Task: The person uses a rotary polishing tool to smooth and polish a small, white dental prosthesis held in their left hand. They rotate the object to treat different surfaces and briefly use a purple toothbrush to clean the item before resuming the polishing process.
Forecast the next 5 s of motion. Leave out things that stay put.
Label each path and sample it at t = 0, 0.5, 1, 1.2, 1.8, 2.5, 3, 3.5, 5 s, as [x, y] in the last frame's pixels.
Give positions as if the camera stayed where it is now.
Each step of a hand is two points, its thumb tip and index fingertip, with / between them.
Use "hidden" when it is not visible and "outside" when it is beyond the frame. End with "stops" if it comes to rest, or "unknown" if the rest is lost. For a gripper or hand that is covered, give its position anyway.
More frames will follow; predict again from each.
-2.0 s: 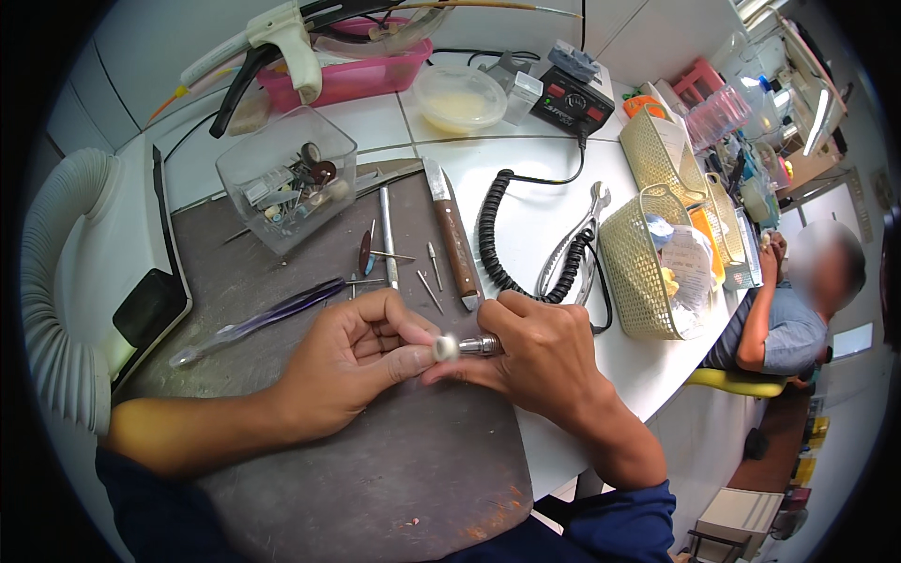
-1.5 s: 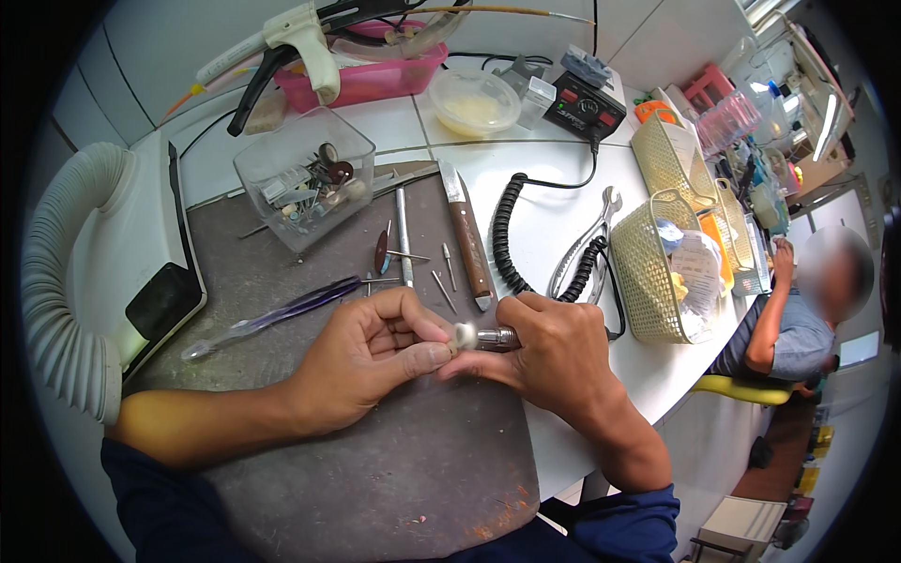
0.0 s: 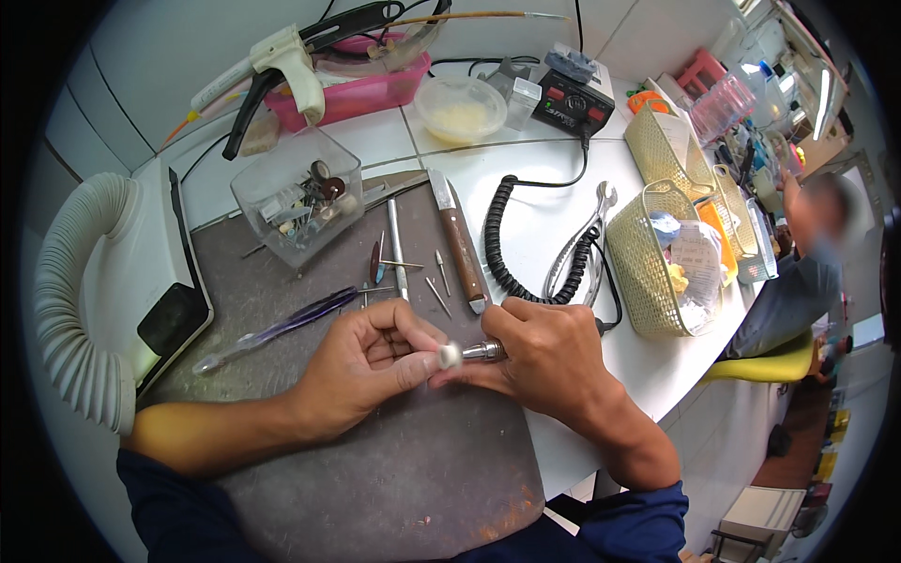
rotary polishing handpiece with white wheel: [489, 350] [490, 344] [486, 336] [469, 335] [478, 322] [504, 345] [488, 377] [476, 390] [476, 381]
small white dental prosthesis: hidden hidden hidden hidden hidden [425, 380] [432, 392] hidden [433, 400]
left hand: [436, 366]/[423, 348] [437, 361]/[433, 336] [439, 351]/[433, 334] [435, 351]/[427, 331] [436, 346]/[430, 330] [420, 384]/[421, 367] [425, 396]/[423, 382] [427, 401]/[414, 390] [427, 405]/[417, 395]
right hand: [441, 380]/[507, 340] [448, 376]/[507, 335] [452, 363]/[499, 331] [436, 362]/[483, 332] [441, 347]/[492, 318] [458, 386]/[516, 344] [441, 417]/[508, 373] [438, 419]/[499, 378] [439, 414]/[499, 375]

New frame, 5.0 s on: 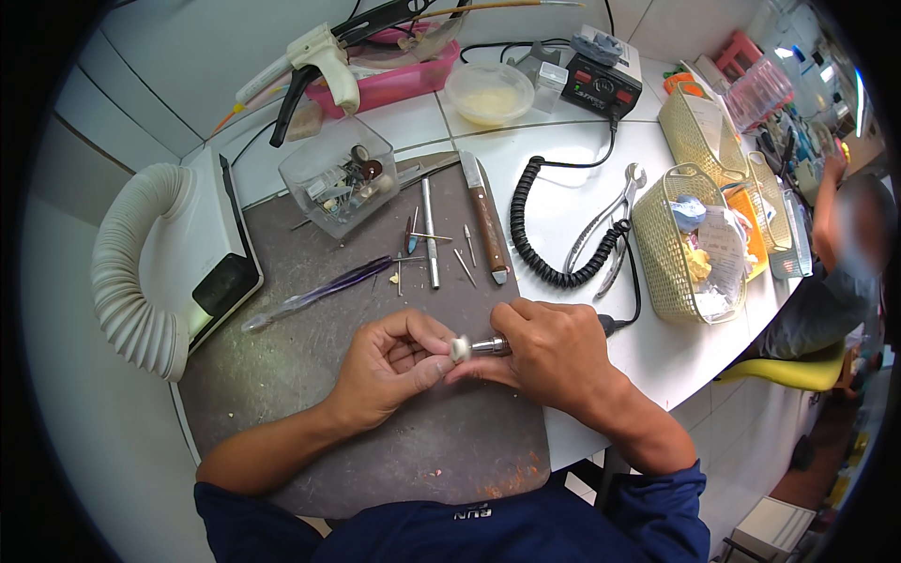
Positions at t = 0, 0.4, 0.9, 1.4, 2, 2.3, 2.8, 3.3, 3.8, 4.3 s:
rotary polishing handpiece with white wheel: [497, 346] [498, 344] [492, 356] [499, 344] [498, 351] [501, 349] [504, 342] [513, 337] [498, 356] [508, 343]

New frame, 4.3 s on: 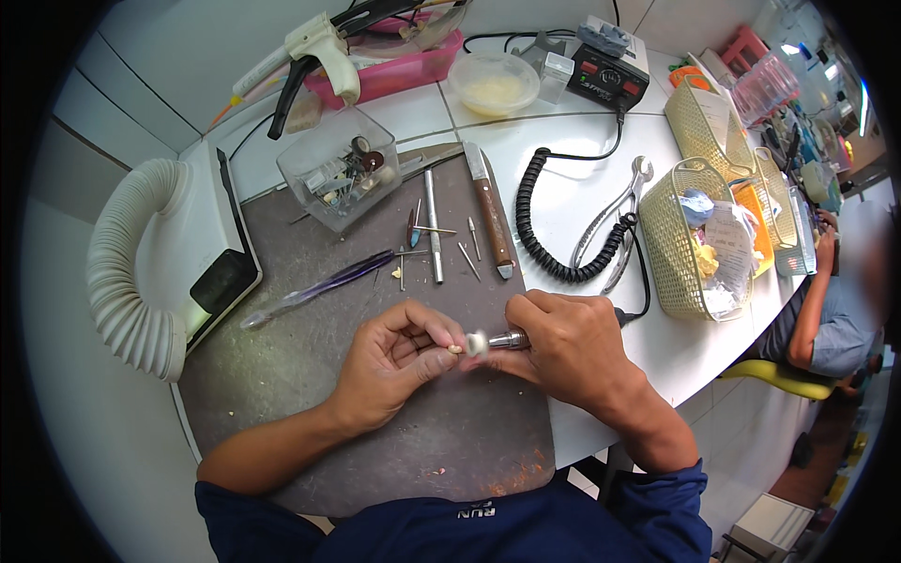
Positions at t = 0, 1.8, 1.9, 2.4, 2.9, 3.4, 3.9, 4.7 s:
rotary polishing handpiece with white wheel: [514, 339] [506, 354] [506, 352] [531, 329] [516, 341] [516, 342] [508, 347] [512, 351]
right hand: [478, 359]/[530, 335] [464, 385]/[527, 346] [465, 384]/[527, 345] [481, 361]/[544, 328] [472, 372]/[535, 338] [472, 372]/[531, 337] [467, 380]/[529, 343] [470, 383]/[525, 345]

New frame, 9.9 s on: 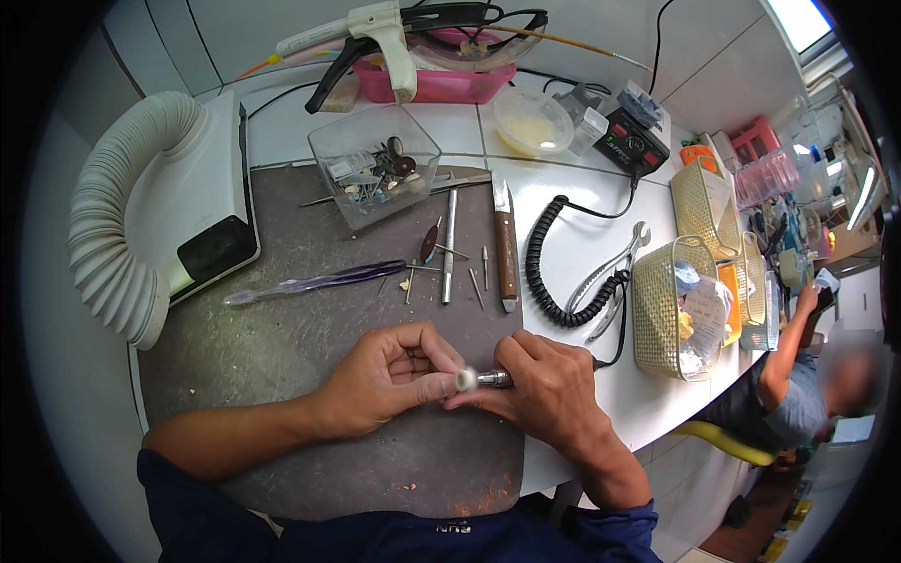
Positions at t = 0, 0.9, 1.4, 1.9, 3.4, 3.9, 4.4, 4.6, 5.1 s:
left hand: [456, 389]/[446, 375] [456, 383]/[445, 372] [458, 380]/[454, 367] [454, 378]/[461, 364] [456, 378]/[455, 366] [457, 376]/[457, 365] [457, 372]/[459, 360] [459, 372]/[462, 360] [461, 379]/[461, 367]

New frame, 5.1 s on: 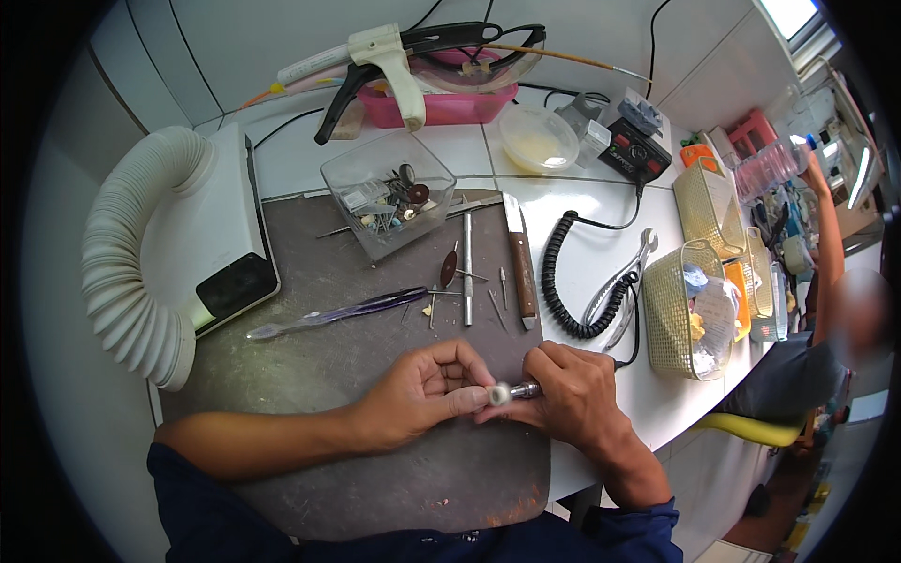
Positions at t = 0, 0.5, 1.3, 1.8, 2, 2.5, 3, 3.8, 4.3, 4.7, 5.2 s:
rotary polishing handpiece with white wheel: [528, 390] [524, 391] [524, 388] [527, 396] [552, 392] [550, 391] [548, 377] [528, 388] [532, 384] [544, 385] [550, 363]
small white dental prosthesis: hidden hidden [484, 394] [486, 396] [481, 388] [480, 382] [476, 376] [484, 388] stops
left hand: [488, 397]/[487, 386] [481, 401]/[478, 389] [483, 399]/[479, 385] [483, 401]/[482, 388] [477, 396]/[481, 381] [476, 392]/[480, 376] [471, 377]/[481, 369] [479, 395]/[486, 387] [475, 391]/[482, 380] stops
right hand: [485, 413]/[542, 386] [480, 417]/[541, 385] [483, 415]/[543, 384] [486, 414]/[542, 388] [510, 401]/[561, 385] [516, 400]/[559, 383] [505, 408]/[553, 372] [485, 410]/[537, 382] [490, 411]/[544, 379] [498, 405]/[548, 378] [518, 380]/[554, 363]

